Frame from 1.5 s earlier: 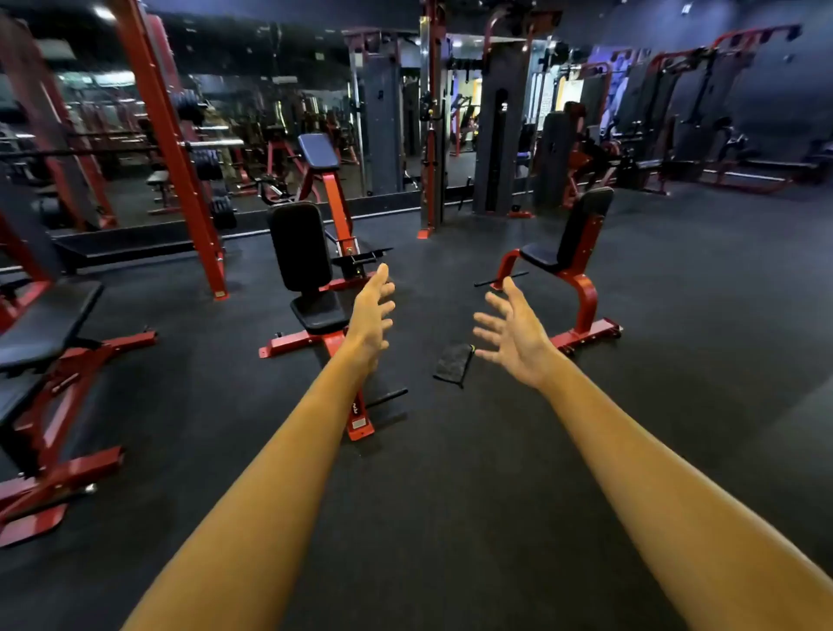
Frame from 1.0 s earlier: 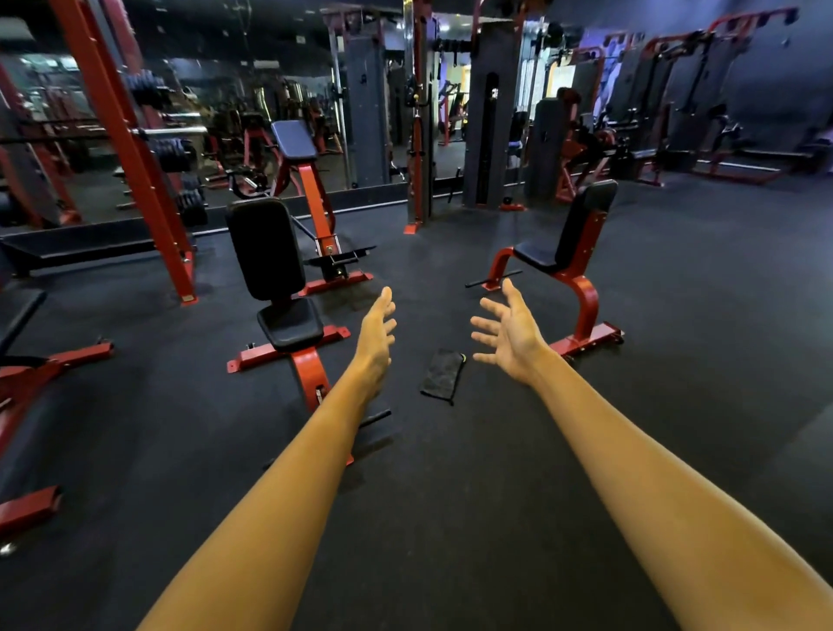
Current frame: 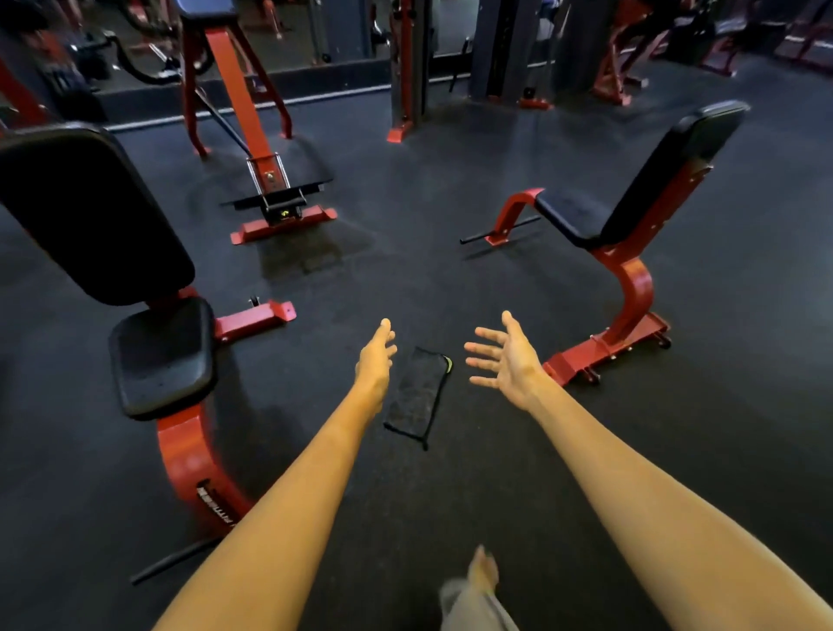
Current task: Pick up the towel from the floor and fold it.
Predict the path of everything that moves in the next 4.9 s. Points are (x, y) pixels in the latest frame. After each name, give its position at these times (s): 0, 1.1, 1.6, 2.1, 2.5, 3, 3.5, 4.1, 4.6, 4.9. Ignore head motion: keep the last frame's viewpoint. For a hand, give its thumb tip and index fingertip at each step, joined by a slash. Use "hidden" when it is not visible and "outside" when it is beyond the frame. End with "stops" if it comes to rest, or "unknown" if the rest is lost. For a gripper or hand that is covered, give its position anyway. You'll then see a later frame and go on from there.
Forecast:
gray and green towel: (418, 394) (420, 381) (418, 373) (415, 280) (406, 141) (386, 97) (397, 56) (400, 117) (392, 113) (412, 114)
left hand: (389, 320)/(397, 333) (397, 402)/(385, 402) (397, 390)/(398, 392) (389, 248)/(391, 258) (377, 97)/(373, 106) outside outside (404, 34)/outside (361, 31)/(365, 30) (344, 14)/(349, 16)
right hand: (501, 313)/(471, 331) (424, 404)/(438, 409) (423, 393)/(431, 394) (432, 260)/(434, 261) (428, 106)/(429, 113) (422, 24)/outside outside outside outside/(432, 10) outside

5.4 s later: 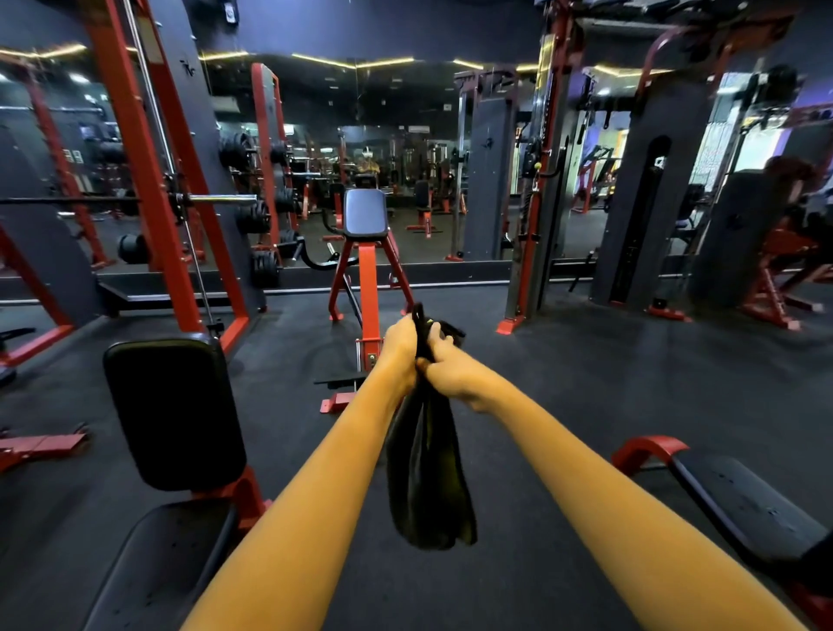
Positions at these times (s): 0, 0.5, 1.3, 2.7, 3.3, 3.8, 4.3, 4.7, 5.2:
gray and green towel: (427, 442) (423, 417) (448, 401) (439, 365) (448, 389) (452, 393) (451, 395) (451, 380) (445, 369)
left hand: (424, 315)/(437, 326) (417, 330)/(429, 322) (376, 310)/(435, 352) (400, 336)/(389, 322) (394, 322)/(397, 334) (420, 374)/(409, 367) (415, 394)/(416, 323) (417, 412)/(402, 342) (452, 328)/(440, 312)
right hand: (421, 365)/(431, 321) (460, 362)/(484, 316) (543, 288)/(503, 298) (486, 328)/(492, 314) (479, 328)/(474, 336) (486, 339)/(480, 346) (483, 424)/(476, 348) (495, 361)/(482, 337) (472, 310)/(461, 304)

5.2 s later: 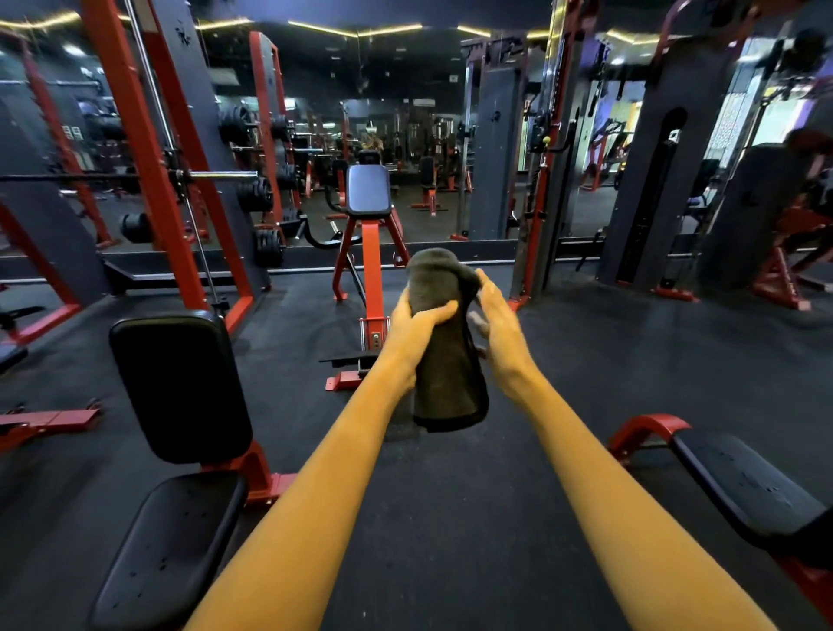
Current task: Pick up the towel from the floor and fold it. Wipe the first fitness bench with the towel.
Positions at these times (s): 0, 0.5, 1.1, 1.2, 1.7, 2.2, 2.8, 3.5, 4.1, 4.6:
gray and green towel: (446, 345) (402, 363) outside outside hidden hidden hidden hidden outside outside
left hand: (453, 303)/(442, 287) (292, 311)/(312, 319) unknown
right hand: (474, 285)/(463, 279) (400, 312)/(387, 329) outside outside unknown

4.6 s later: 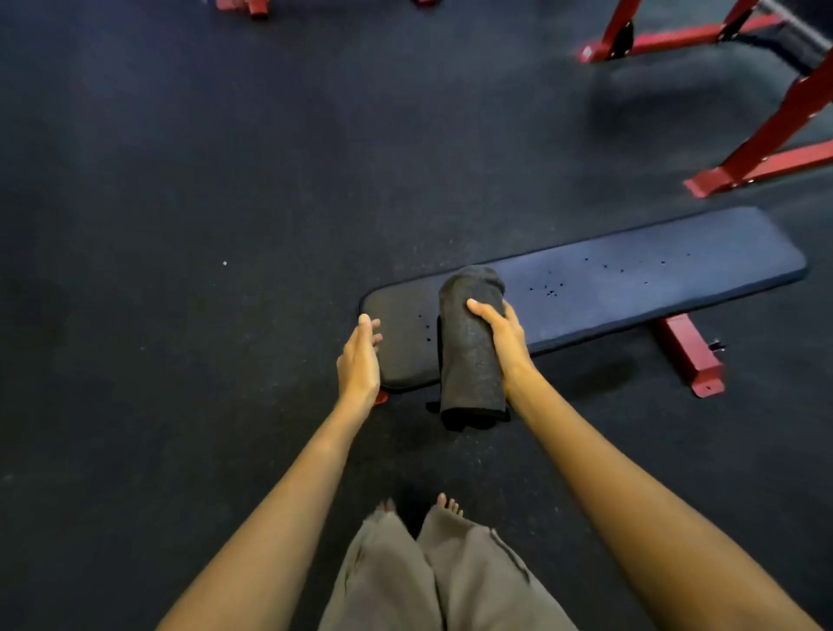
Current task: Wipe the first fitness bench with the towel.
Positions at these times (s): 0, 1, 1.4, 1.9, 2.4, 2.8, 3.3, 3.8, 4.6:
gray and green towel: (471, 347) (447, 326) (450, 324) (454, 339) (483, 337) (521, 326) (519, 324) (524, 318) (510, 271)
left hand: (361, 318)/(379, 319) (394, 356)/(374, 327) (394, 356)/(374, 325) (397, 351)/(383, 323) (435, 336)/(423, 317) (465, 326)/(450, 308) stops
right hand: (467, 304)/(480, 298) (426, 322)/(437, 297) (431, 321)/(441, 291) (432, 335)/(444, 306) (459, 346)/(464, 313) (497, 330)/(509, 300) (499, 337)/(491, 309) (505, 332)/(497, 305) (484, 270)/(489, 247)

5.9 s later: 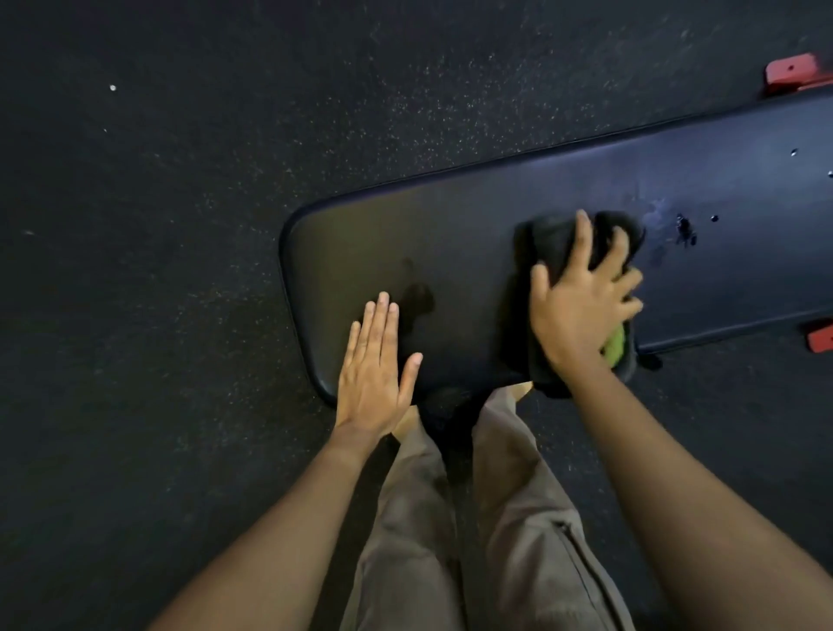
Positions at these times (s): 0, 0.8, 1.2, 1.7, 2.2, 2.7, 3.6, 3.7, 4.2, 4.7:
gray and green towel: (583, 299) (584, 338) (623, 321) (759, 289) outside outside outside outside outside outside
left hand: (414, 349)/(385, 301) (417, 354)/(389, 304) (502, 311)/(478, 265) (603, 279)/(576, 235) (639, 274)/(606, 228) (673, 258)/(640, 213) (782, 234)/(759, 184) (809, 231)/(791, 181) outside outside
right hand: (540, 264)/(588, 214) (539, 348)/(545, 288) (575, 349)/(567, 290) (704, 314)/(700, 255) (772, 282)/(778, 221) (812, 266)/(822, 204) outside outside outside outside

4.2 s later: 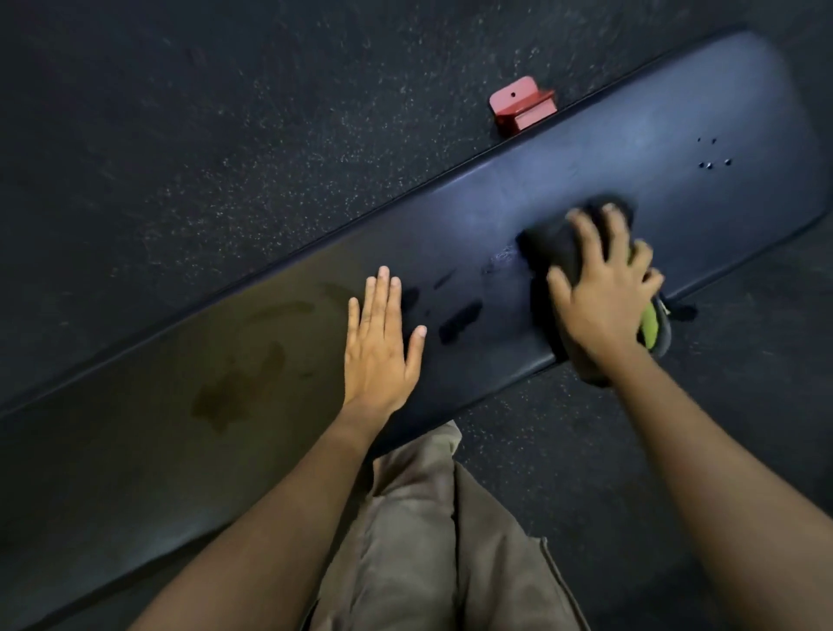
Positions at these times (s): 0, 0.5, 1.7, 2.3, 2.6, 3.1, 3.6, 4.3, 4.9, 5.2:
gray and green towel: (595, 284) (629, 242) (751, 99) (794, 76) (819, 150) (799, 185) (791, 176) (769, 185) (673, 223) (632, 196)
left hand: (417, 323)/(390, 279) (448, 305)/(418, 261) (647, 191)/(612, 152) (671, 167)/(631, 131) (667, 172)/(630, 135) (667, 172)/(630, 133) (664, 172)/(632, 131) (651, 177)/(622, 139) (537, 246)/(498, 213) (536, 244)/(497, 211)
right hand: (553, 266)/(577, 210) (580, 231)/(600, 172) (691, 132)/(681, 70) (750, 48)/(759, 4) (763, 123)/(780, 78) (737, 210)/(745, 156) (727, 200)/(731, 147) (701, 192)/(712, 140) (606, 225)/(608, 172) (566, 198)/(574, 139)

